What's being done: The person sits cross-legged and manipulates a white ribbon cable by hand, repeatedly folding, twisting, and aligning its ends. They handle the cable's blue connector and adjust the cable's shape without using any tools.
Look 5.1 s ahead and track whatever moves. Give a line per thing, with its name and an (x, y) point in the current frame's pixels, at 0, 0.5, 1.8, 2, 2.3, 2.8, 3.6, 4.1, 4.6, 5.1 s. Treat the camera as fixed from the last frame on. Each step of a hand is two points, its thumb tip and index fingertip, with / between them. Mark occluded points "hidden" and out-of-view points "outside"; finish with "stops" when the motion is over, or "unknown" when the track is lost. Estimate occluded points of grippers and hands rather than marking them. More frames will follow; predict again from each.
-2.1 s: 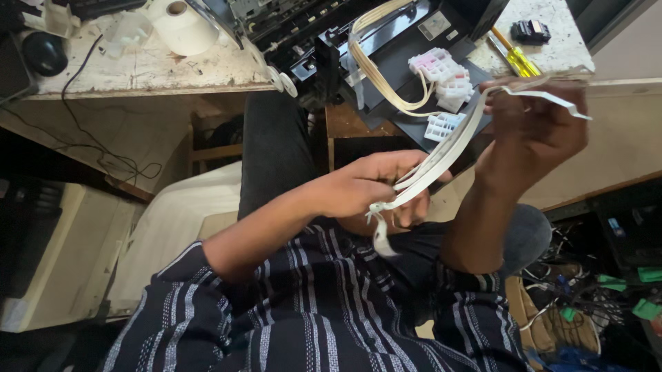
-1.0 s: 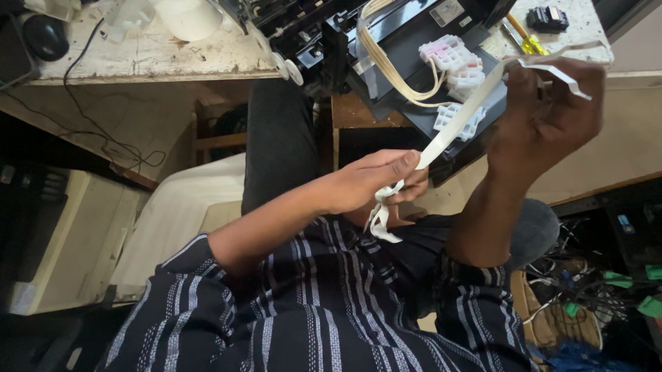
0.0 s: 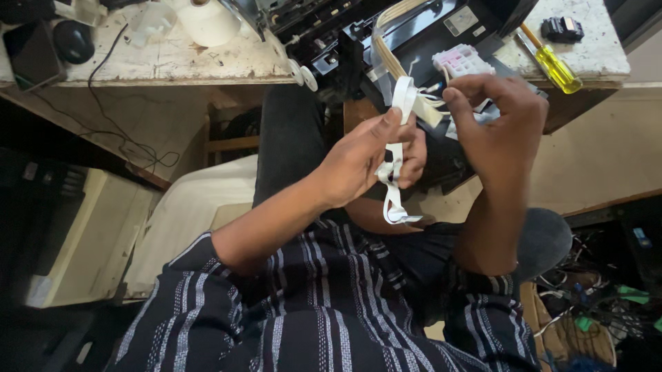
white flat ribbon cable with blue connectors: (401, 103) (391, 90) (362, 61) (350, 58) (348, 55) (346, 51) (347, 63) (353, 71) (363, 82) (372, 81)
small white plastic clip: (385, 172) (385, 160) (388, 131) (383, 129) (381, 125) (379, 121) (391, 118) (398, 120) (406, 123) (409, 117)
left hand: (388, 106)/(410, 153) (377, 90)/(415, 141) (351, 70)/(375, 109) (344, 70)/(366, 100) (345, 64)/(378, 97) (343, 65)/(363, 93) (371, 145)/(372, 94) (377, 125)/(375, 99) (388, 130)/(390, 110) (385, 124)/(396, 100)
right hand: (453, 96)/(456, 90) (458, 138)/(469, 136) (397, 143)/(405, 132) (389, 136)/(402, 133) (395, 146)/(393, 132) (398, 130)/(397, 123) (395, 129)/(409, 123) (403, 131)/(417, 126) (408, 133)/(424, 118) (412, 130)/(431, 109)

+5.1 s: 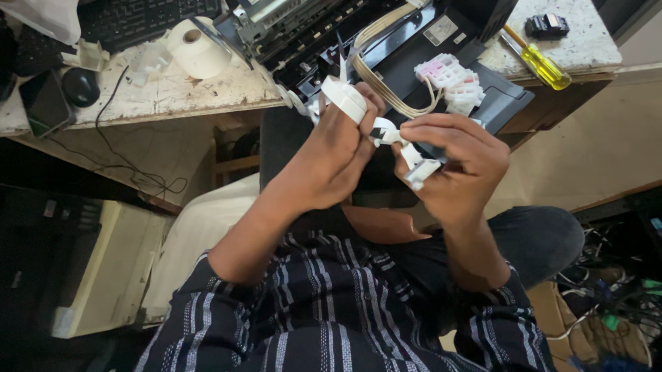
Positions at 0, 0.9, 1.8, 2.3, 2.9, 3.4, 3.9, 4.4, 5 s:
white flat ribbon cable with blue connectors: (351, 104) (333, 111) (359, 110) (357, 111) (355, 111) (355, 113) (352, 116) (350, 117) (355, 125)
left hand: (368, 143)/(375, 120) (375, 124)/(360, 128) (376, 124)/(350, 119) (375, 125)/(342, 123) (374, 124)/(340, 123) (371, 124)/(346, 121) (369, 126)/(336, 130) (366, 126)/(335, 133) (379, 140)/(342, 137)
right hand: (394, 147)/(409, 126) (388, 137)/(403, 126) (382, 140)/(399, 132) (381, 139)/(406, 124) (386, 140)/(396, 132) (392, 129)/(403, 125) (387, 130)/(401, 132) (387, 135)/(402, 133) (385, 142)/(417, 136)

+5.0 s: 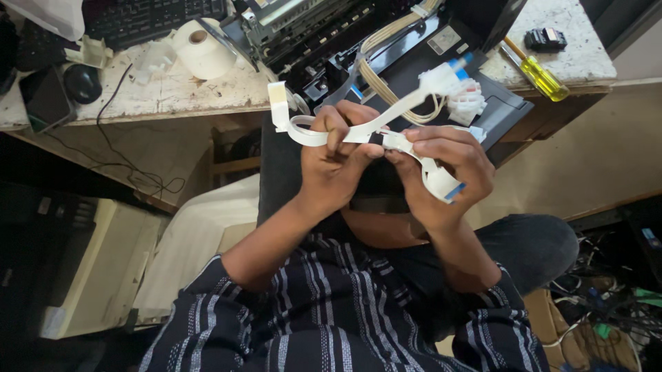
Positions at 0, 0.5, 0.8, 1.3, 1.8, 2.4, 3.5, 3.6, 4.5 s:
white flat ribbon cable with blue connectors: (360, 132) (360, 129) (363, 131) (363, 130) (364, 130) (366, 128) (390, 114) (387, 112) (381, 106)
small white plastic clip: (395, 142) (392, 140) (392, 143) (391, 138) (389, 140) (394, 136) (416, 135) (411, 137) (401, 137)
left hand: (383, 147)/(346, 144) (380, 136)/(352, 138) (382, 139)/(349, 142) (376, 134)/(355, 139) (374, 132)/(353, 146) (379, 131)/(352, 144) (406, 122)/(397, 110) (403, 122)/(397, 112) (394, 106)/(371, 117)
right hand: (389, 150)/(421, 144) (403, 150)/(428, 137) (396, 150)/(415, 134) (397, 141)/(398, 142) (399, 161)/(406, 140) (402, 135)/(411, 138) (421, 155)/(431, 148) (424, 164)/(429, 154) (407, 155)/(415, 151)

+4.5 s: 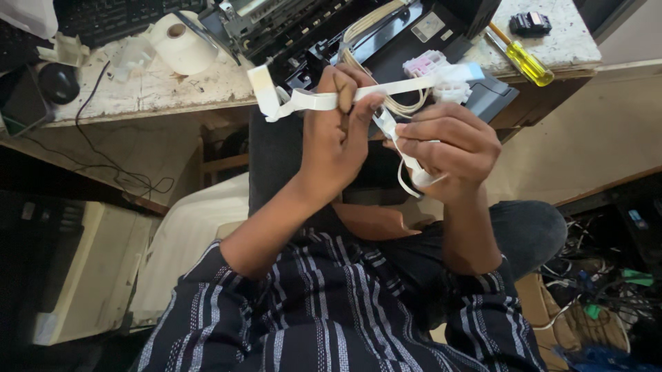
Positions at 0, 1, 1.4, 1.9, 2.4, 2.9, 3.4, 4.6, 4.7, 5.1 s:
white flat ribbon cable with blue connectors: (365, 93) (347, 151) (328, 122) (321, 102) (333, 154) (324, 140) (325, 112) (354, 102) stops
small white plastic clip: (387, 124) (399, 152) (389, 119) (384, 117) (386, 116) (378, 120) (384, 129) hidden hidden hidden
left hand: (378, 93)/(356, 105) (398, 140)/(378, 137) (375, 100)/(357, 108) (372, 94)/(354, 99) (385, 105)/(364, 114) (377, 97)/(355, 117) (381, 103)/(358, 112) (369, 107)/(346, 115) (360, 107)/(354, 109) (368, 98)/(345, 106)
right hand: (394, 143)/(402, 138) (402, 136)/(397, 137) (414, 119)/(412, 99) (381, 130)/(404, 113) (404, 127)/(400, 114) (385, 134)/(391, 128) (398, 139)/(398, 136) (398, 142)/(392, 126) (385, 155)/(400, 130) (384, 133)/(397, 123)

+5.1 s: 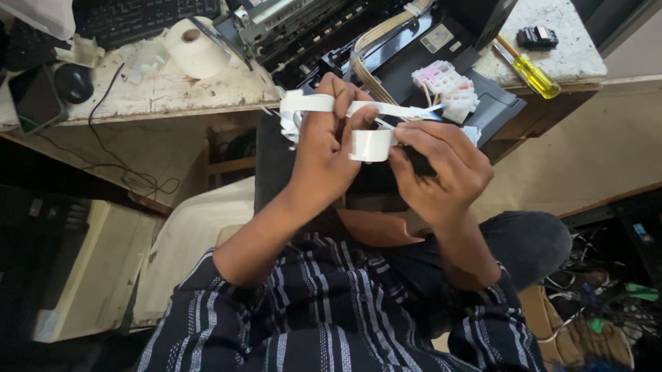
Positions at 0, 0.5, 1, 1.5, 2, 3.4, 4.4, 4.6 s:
white flat ribbon cable with blue connectors: (360, 107) (358, 103) (319, 131) (357, 132) (376, 152) (413, 133) (445, 138) (464, 136)
small white plastic clip: hidden (383, 126) (379, 128) (374, 181) (368, 208) hidden hidden hidden
left hand: (375, 105)/(352, 113) (365, 106)/(348, 121) (366, 105)/(359, 113) (383, 169)/(379, 150) (369, 197)/(377, 187) (381, 184)/(390, 172) (399, 173)/(402, 182) (400, 164)/(422, 174)
right hand: (390, 140)/(404, 130) (404, 133)/(404, 124) (400, 145)/(396, 133) (420, 150)/(430, 130) (387, 182)/(386, 151) (421, 149)/(398, 138) (494, 102)/(479, 93) (518, 100)/(505, 92)

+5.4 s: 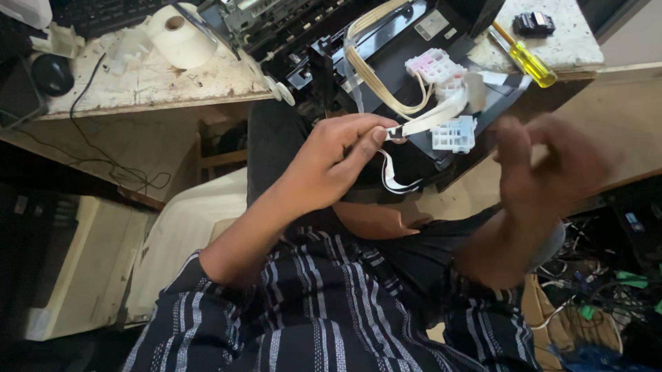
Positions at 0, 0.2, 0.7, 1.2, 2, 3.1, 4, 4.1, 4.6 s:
white flat ribbon cable with blue connectors: (427, 120) (424, 139) (425, 145) (405, 125) (401, 143) (423, 139) (419, 132) (417, 134) (409, 136)
small white plastic clip: hidden hidden (392, 147) (388, 126) (384, 126) (382, 138) (273, 98) (225, 85) (209, 90)
left hand: (381, 131)/(392, 130) (388, 145)/(401, 138) (378, 134)/(392, 129) (370, 122)/(381, 116) (382, 135)/(380, 110) (390, 155)/(378, 124) (285, 114)/(256, 90) (239, 92)/(212, 83) (226, 87)/(215, 80)
right hand: (503, 115)/(500, 130) (422, 154)/(438, 125) (417, 148)/(425, 130) (426, 121)/(434, 124) (406, 131)/(407, 114) (406, 128)/(408, 128) (432, 136)/(440, 130) (431, 141)/(438, 132) (416, 139)/(422, 132)

